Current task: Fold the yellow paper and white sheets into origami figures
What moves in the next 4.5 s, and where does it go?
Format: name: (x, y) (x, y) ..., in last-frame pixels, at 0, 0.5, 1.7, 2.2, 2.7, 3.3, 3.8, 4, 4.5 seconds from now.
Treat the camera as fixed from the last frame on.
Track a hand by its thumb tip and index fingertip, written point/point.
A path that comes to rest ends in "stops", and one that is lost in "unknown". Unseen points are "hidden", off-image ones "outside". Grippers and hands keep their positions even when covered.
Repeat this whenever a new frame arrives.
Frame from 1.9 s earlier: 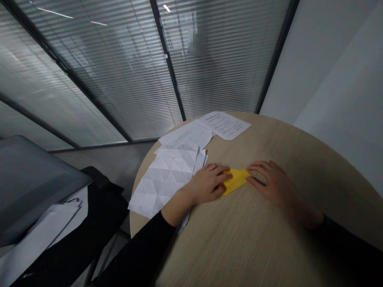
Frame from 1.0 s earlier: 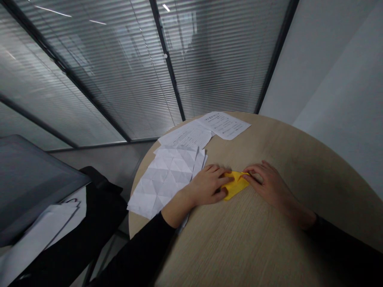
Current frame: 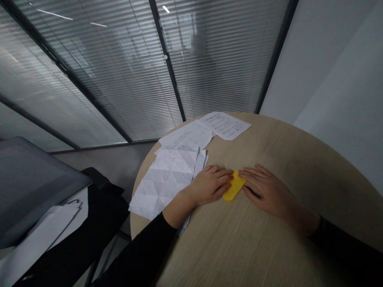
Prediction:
left hand: (230, 188)/(235, 181) (228, 185)/(238, 181) (234, 196)/(234, 183) (230, 198)/(224, 197) (227, 188)/(229, 187) (224, 187)/(220, 184) (224, 186)/(231, 183) (228, 188)/(233, 180) (231, 191)/(231, 184)
right hand: (244, 187)/(234, 178) (245, 186)/(236, 176) (248, 181)/(242, 182) (250, 181)/(246, 184) (250, 181)/(245, 182) (251, 181)/(247, 177) (248, 183)/(239, 175) (248, 184)/(239, 175) (247, 184)/(247, 184)

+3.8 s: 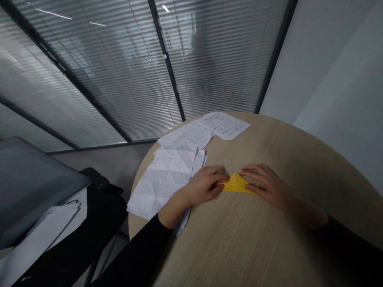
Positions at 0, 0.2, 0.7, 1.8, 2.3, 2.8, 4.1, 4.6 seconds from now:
yellow origami paper: (236, 184) (237, 184) (237, 187) (238, 188) (238, 189) (240, 191) (238, 192) (233, 190)
left hand: (223, 186)/(230, 183) (226, 188)/(231, 180) (230, 191)/(230, 184) (221, 184)/(225, 185) (223, 183)/(222, 186) (225, 184)/(222, 183) (224, 182)/(227, 185) (219, 179)/(226, 179)
right hand: (247, 183)/(238, 175) (247, 184)/(237, 175) (246, 184)/(246, 184) (250, 187)/(246, 189) (251, 186)/(246, 187) (252, 186)/(246, 186) (250, 188)/(244, 187) (249, 191)/(243, 188)

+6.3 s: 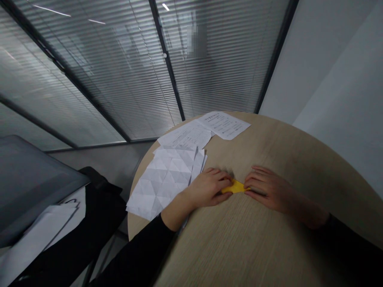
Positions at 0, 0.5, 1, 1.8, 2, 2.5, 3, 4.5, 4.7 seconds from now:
yellow origami paper: (236, 187) (236, 187) (236, 186) (236, 186) (236, 186) (236, 186) (236, 186) (229, 183) (227, 182)
left hand: (232, 197)/(232, 189) (232, 196)/(232, 189) (232, 197)/(232, 190) (232, 197)/(231, 189) (232, 196)/(231, 189) (231, 196)/(231, 190) (232, 196)/(231, 190) (229, 189)/(230, 186) (220, 175)/(224, 173)
right hand: (246, 190)/(244, 191) (250, 188)/(243, 191) (252, 188)/(245, 193) (249, 185)/(243, 188) (248, 186)/(243, 188) (248, 185)/(245, 187) (250, 185)/(247, 189) (239, 206)/(230, 181) (238, 206)/(230, 182)

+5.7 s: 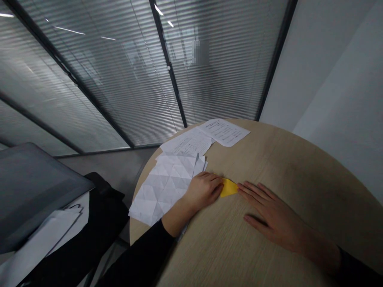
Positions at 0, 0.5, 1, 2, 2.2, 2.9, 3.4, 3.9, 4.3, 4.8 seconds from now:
yellow origami paper: (229, 187) (229, 187) (229, 186) (234, 194) (235, 198) (236, 193) (235, 188) (234, 188) (234, 194) (234, 200)
left hand: (223, 186)/(223, 186) (230, 198)/(224, 187) (227, 187)/(221, 186) (229, 192)/(229, 192) (231, 198)/(232, 197) (232, 203)/(230, 198) (232, 196)/(225, 197) (230, 192)/(225, 192) (236, 193)/(231, 187) (233, 191)/(232, 193)
right hand: (246, 213)/(235, 190) (241, 193)/(236, 183) (235, 185)/(238, 189) (242, 204)/(230, 192) (243, 197)/(234, 197) (246, 196)/(239, 197) (240, 193)/(247, 200) (240, 190)/(236, 180) (240, 189)/(237, 191) (238, 190)/(237, 195)

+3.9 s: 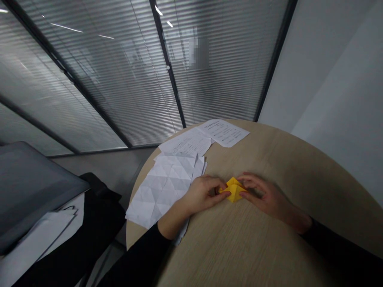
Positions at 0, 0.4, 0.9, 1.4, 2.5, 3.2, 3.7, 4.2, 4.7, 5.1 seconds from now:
yellow origami paper: (234, 190) (234, 196) (234, 202) (232, 199) (235, 185) (232, 194) (232, 199) (230, 198) (229, 197) (233, 190)
left hand: (230, 193)/(225, 193) (237, 195)/(231, 188) (233, 192)/(231, 195) (231, 186)/(233, 187) (237, 199)/(231, 188) (234, 189)/(233, 185) (233, 187)/(232, 191) (230, 184)/(232, 186) (228, 180)/(226, 187) (228, 183)/(226, 188)
right hand: (240, 192)/(236, 182) (240, 190)/(237, 193) (238, 191)/(236, 196) (236, 191)/(234, 190) (240, 184)/(245, 188) (237, 188)/(239, 192) (236, 191)/(235, 195) (236, 191)/(235, 193) (236, 190)/(234, 194) (240, 185)/(238, 188)

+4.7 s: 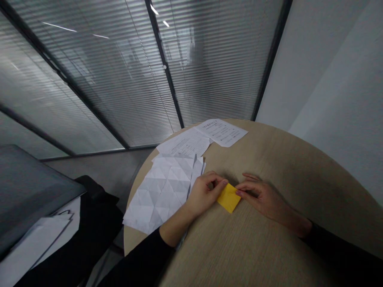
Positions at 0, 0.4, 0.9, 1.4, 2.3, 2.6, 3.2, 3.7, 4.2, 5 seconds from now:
yellow origami paper: (229, 198) (233, 190) (231, 189) (230, 191) stops
left hand: (227, 181)/(226, 188) (227, 184)/(225, 189) (223, 185)/(222, 180) (222, 188)/(221, 188) (220, 195)/(223, 195) (223, 196)/(222, 196) (224, 198)/(225, 200) (222, 193)/(220, 196) (220, 189)/(217, 192) (227, 195)/(227, 191)
right hand: (236, 191)/(234, 194) (240, 185)/(237, 188) (240, 186)/(237, 181) (238, 188)/(238, 189) (245, 193)/(240, 196) (244, 195)/(239, 197) (247, 197)/(237, 200) (248, 199)/(236, 200) (247, 197)/(237, 198) (243, 200)/(230, 196)

